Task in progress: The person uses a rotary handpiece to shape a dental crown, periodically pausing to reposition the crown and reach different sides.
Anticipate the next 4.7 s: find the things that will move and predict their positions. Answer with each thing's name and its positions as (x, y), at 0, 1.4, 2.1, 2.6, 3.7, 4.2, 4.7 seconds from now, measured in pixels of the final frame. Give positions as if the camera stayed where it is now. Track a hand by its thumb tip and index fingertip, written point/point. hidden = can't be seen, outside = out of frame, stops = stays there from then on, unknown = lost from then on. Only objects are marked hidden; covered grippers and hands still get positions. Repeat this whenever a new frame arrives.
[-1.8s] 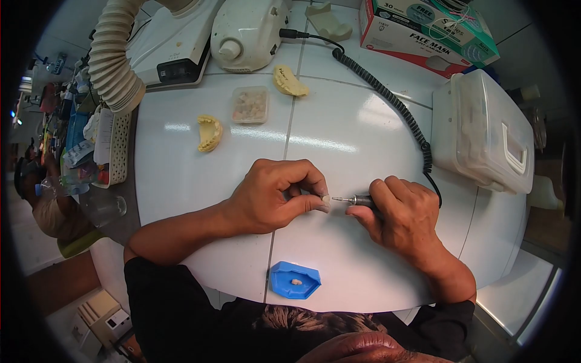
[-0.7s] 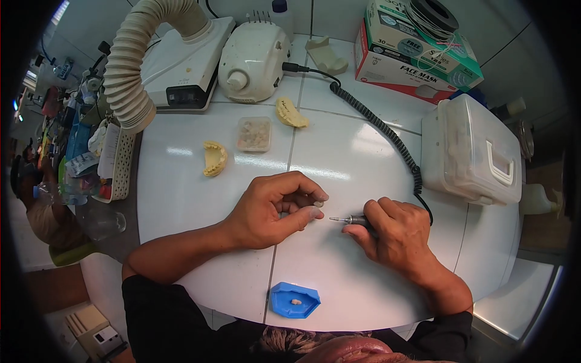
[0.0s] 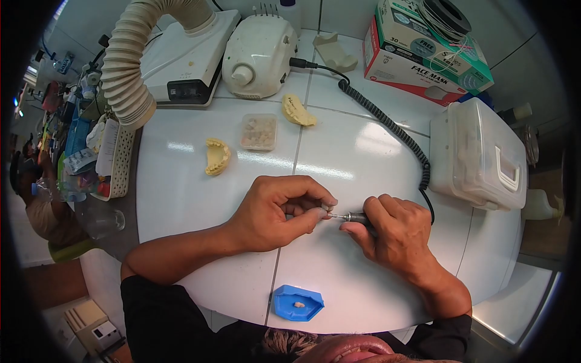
left hand: (320, 215)/(329, 204) (317, 218)/(322, 209) (317, 219)/(322, 209) (318, 215)/(319, 207) (318, 221)/(321, 212) (323, 224)/(324, 210) (319, 218)/(327, 206)

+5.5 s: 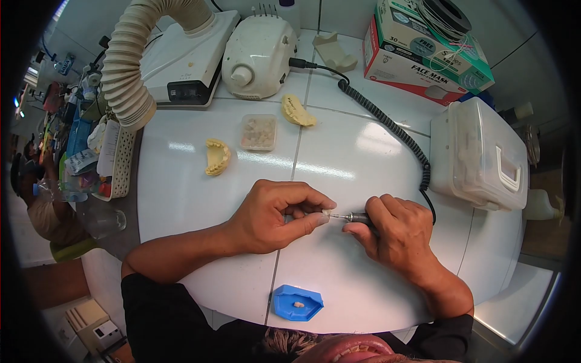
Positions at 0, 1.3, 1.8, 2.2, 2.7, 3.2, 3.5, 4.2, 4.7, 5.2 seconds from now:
left hand: (318, 218)/(328, 206) (318, 219)/(328, 210) (320, 218)/(326, 208) (322, 219)/(326, 207) (324, 223)/(331, 209) (321, 229)/(326, 216) (324, 233)/(323, 220) stops

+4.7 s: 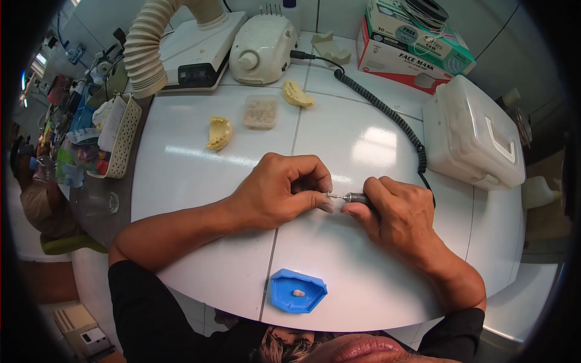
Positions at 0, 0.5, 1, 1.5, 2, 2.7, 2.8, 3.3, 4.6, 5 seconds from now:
small ivory dental crown: (328, 194) (327, 195) (327, 195) (326, 196) (327, 197) (329, 200) (329, 201) (318, 194) (356, 173) (348, 176)
rotary handpiece with coiled cord: (360, 198) (360, 198) (360, 198) (360, 200) (360, 201) (359, 203) (359, 204) (364, 203) (397, 177) (384, 194)
left hand: (328, 204)/(321, 193) (328, 206)/(321, 194) (327, 206)/(320, 194) (325, 204)/(320, 193) (323, 204)/(322, 193) (322, 209)/(324, 197) (323, 209)/(325, 197) (313, 204)/(315, 190) (349, 182)/(354, 168) (340, 182)/(350, 169)

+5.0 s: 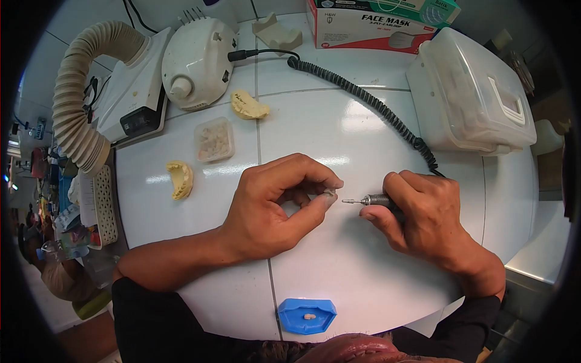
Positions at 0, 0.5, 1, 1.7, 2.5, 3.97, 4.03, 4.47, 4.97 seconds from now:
small ivory dental crown: (330, 192) (329, 193) (336, 190) (335, 197) (339, 202) (336, 200) stops
left hand: (322, 202)/(331, 184) (318, 204)/(333, 190) (323, 199)/(339, 184) (325, 208)/(333, 193) (327, 216)/(331, 194) (328, 212)/(329, 194) (327, 208)/(328, 192) stops

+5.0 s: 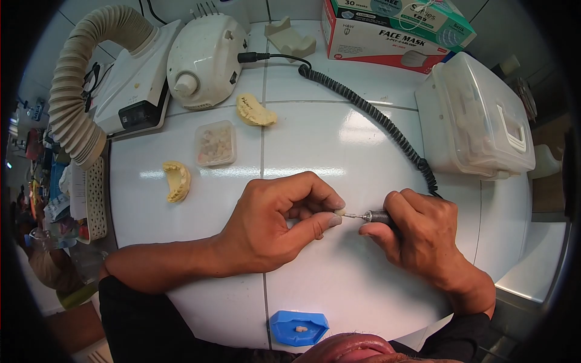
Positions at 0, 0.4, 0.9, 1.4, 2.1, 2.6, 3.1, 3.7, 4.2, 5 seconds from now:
left hand: (329, 221)/(331, 209) (329, 222)/(330, 211) (329, 230)/(326, 226) (328, 231)/(324, 225) (329, 232)/(330, 211) (331, 228)/(335, 207) (326, 218)/(335, 203) (328, 224)/(323, 212) (333, 228)/(328, 212) (333, 229)/(333, 211)

